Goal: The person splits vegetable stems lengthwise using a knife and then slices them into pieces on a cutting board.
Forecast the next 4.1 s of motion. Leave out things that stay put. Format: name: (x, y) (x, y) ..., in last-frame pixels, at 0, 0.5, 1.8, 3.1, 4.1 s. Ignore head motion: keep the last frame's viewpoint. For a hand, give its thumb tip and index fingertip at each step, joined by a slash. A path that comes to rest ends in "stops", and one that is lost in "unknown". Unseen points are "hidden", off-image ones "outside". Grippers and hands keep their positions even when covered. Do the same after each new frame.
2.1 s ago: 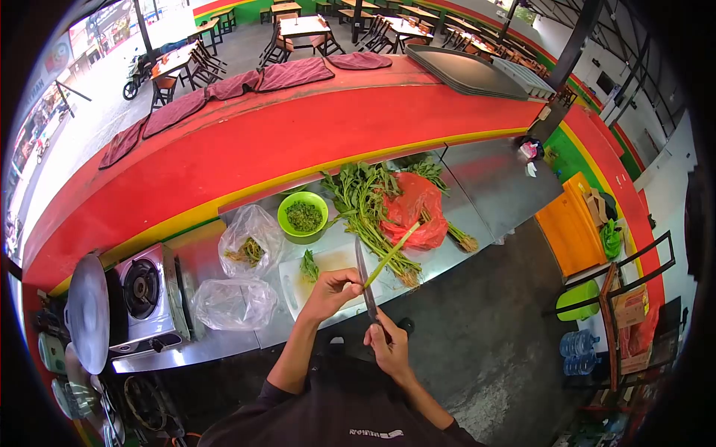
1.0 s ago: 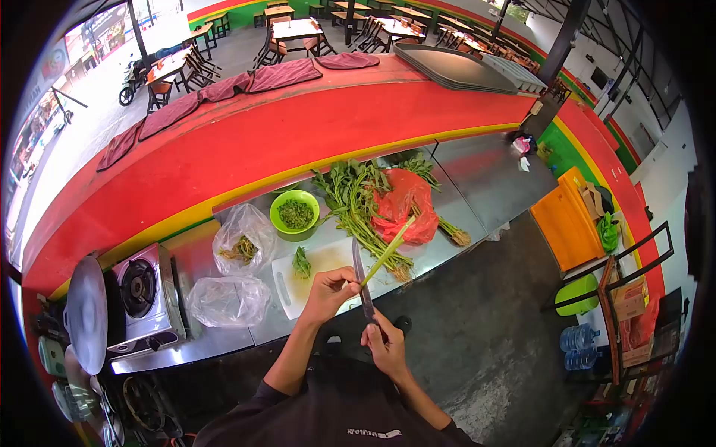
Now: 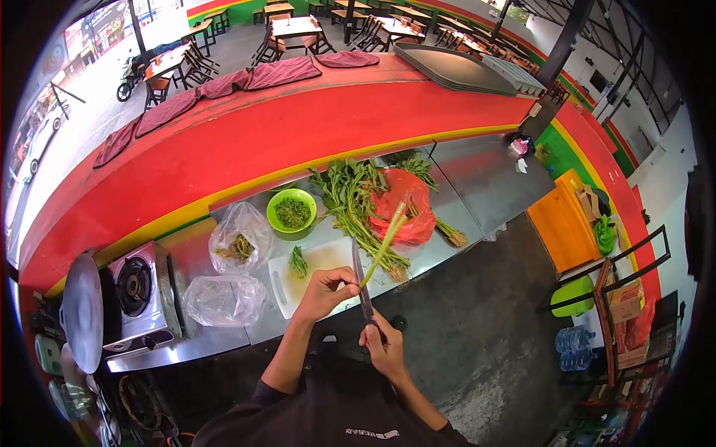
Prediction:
kitchen knife with dark handle: (364, 292) (361, 290) (344, 291) (351, 294) (352, 287)
long green vegetable stem: (383, 248) (386, 249) (349, 218) (383, 263) (372, 256)
left hand: (359, 291)/(359, 289) (356, 288)/(353, 286) (332, 266)/(334, 266) (346, 291)/(346, 286) (339, 283)/(343, 279)
right hand: (369, 326)/(368, 305) (364, 326)/(363, 306) (353, 329)/(350, 311) (355, 329)/(352, 312) (356, 323)/(353, 306)

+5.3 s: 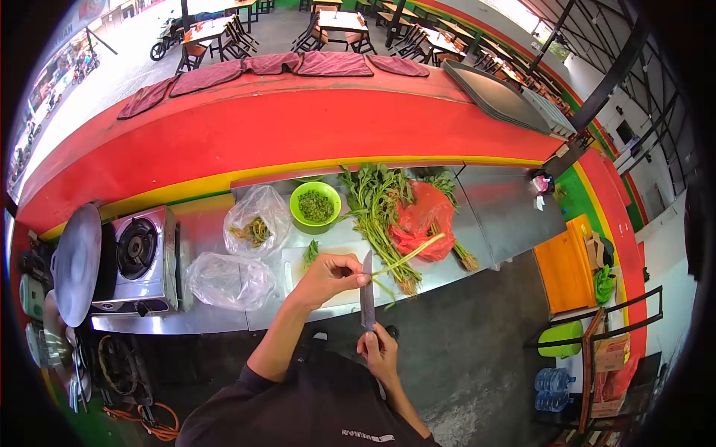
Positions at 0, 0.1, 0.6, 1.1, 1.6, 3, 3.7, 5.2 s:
kitchen knife with dark handle: (367, 298) (366, 298) (373, 300) (370, 298) (375, 306) stops
long green vegetable stem: (401, 263) (399, 262) (400, 275) (403, 277) (402, 303) (385, 307) (373, 295) (377, 301)
left hand: (366, 280)/(364, 278) (366, 278)/(364, 276) (366, 286)/(366, 282) (368, 293)/(364, 289) (373, 306)/(370, 300) (374, 313)/(371, 306) (361, 301)/(356, 293) (372, 305)/(369, 303)

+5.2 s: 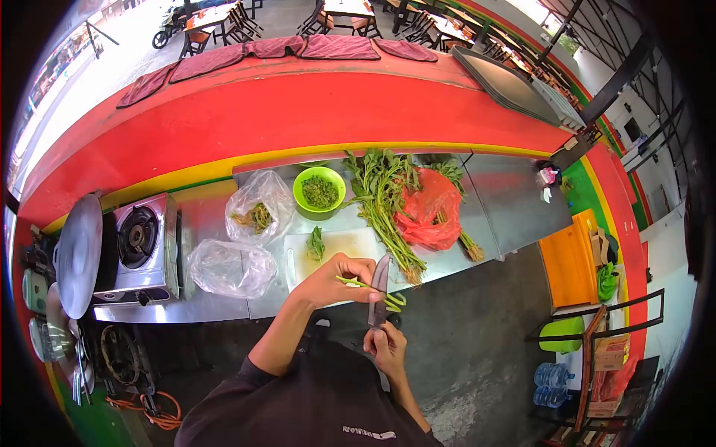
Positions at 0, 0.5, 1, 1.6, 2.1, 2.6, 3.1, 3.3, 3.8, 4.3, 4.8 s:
kitchen knife with dark handle: (378, 298) (380, 290) (374, 295) (376, 307) (400, 299) (402, 306) (436, 292) (435, 292) (431, 295) (433, 299) (426, 301)
long green vegetable stem: (381, 294) (377, 290) (369, 288) (324, 231) (374, 247) (405, 237) (406, 249) (403, 251) (397, 258) (400, 250) (392, 265)
left hand: (376, 298)/(372, 296) (373, 290)/(376, 287) (359, 274)/(363, 273) (321, 214)/(330, 213) (374, 234)/(374, 232) (406, 223)/(407, 223) (409, 229)/(410, 232) (406, 228)/(408, 230) (399, 233)/(400, 235) (394, 235)/(395, 235) (391, 251)/(398, 247)
right hand: (377, 331)/(365, 323) (378, 323)/(370, 328) (372, 327)/(363, 323) (385, 334)/(382, 326) (402, 334)/(407, 319) (402, 330)/(414, 310) (436, 320)/(463, 307) (437, 319)/(463, 308) (435, 324)/(460, 313) stops

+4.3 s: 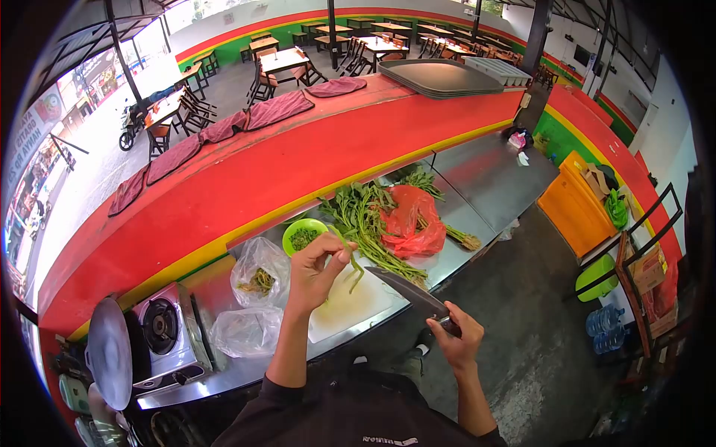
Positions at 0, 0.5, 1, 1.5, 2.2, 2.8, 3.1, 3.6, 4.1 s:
kitchen knife with dark handle: (416, 296) (411, 300) (406, 300) (401, 299) (400, 300) (399, 310) (400, 313) (400, 309) (413, 308)
long green vegetable stem: (356, 264) (353, 277) (358, 280) (353, 279) (355, 282) (362, 290) (365, 294) (375, 296) (363, 291)
left hand: (346, 253)/(348, 252) (349, 267)/(353, 261) (354, 269)/(359, 265) (345, 265)/(351, 263) (359, 273)/(360, 265) (365, 279)/(364, 278) (367, 284)/(365, 288) (379, 292)/(372, 297) (355, 280)/(354, 273)
right hand: (429, 321)/(449, 303) (425, 323)/(444, 305) (419, 322)/(439, 305) (414, 321)/(434, 302) (409, 322)/(427, 305) (406, 330)/(419, 319) (405, 332)/(419, 322) (405, 333)/(420, 323) (413, 330)/(423, 325)

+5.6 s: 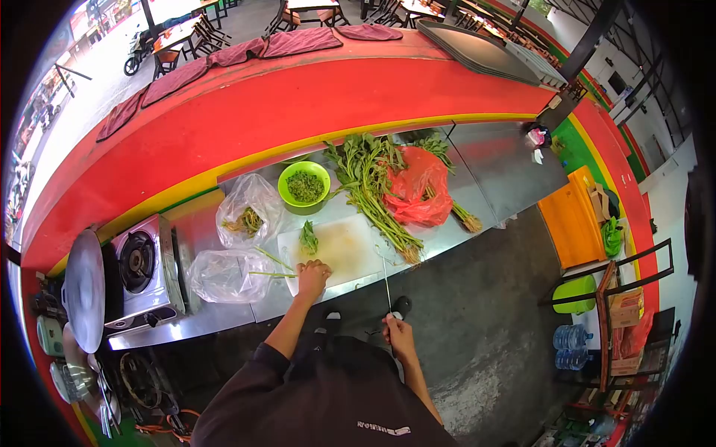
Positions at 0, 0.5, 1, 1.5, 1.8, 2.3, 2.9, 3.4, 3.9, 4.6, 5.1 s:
kitchen knife with dark handle: (388, 294) (369, 288) (362, 286) (360, 278) (361, 278) (359, 274) (356, 271) (356, 268) stops
long green vegetable stem: (288, 272) (304, 271) (303, 272) (302, 272) (302, 272) (304, 272) stops
left hand: (329, 274)/(329, 273) (349, 272)/(350, 270) stops
right hand: (389, 315)/(382, 323) (374, 309)/(378, 303) (368, 310)/(370, 298) (368, 299)/(368, 287) (369, 298)/(368, 289) (365, 295)/(365, 285) (363, 292)/(363, 282) stops

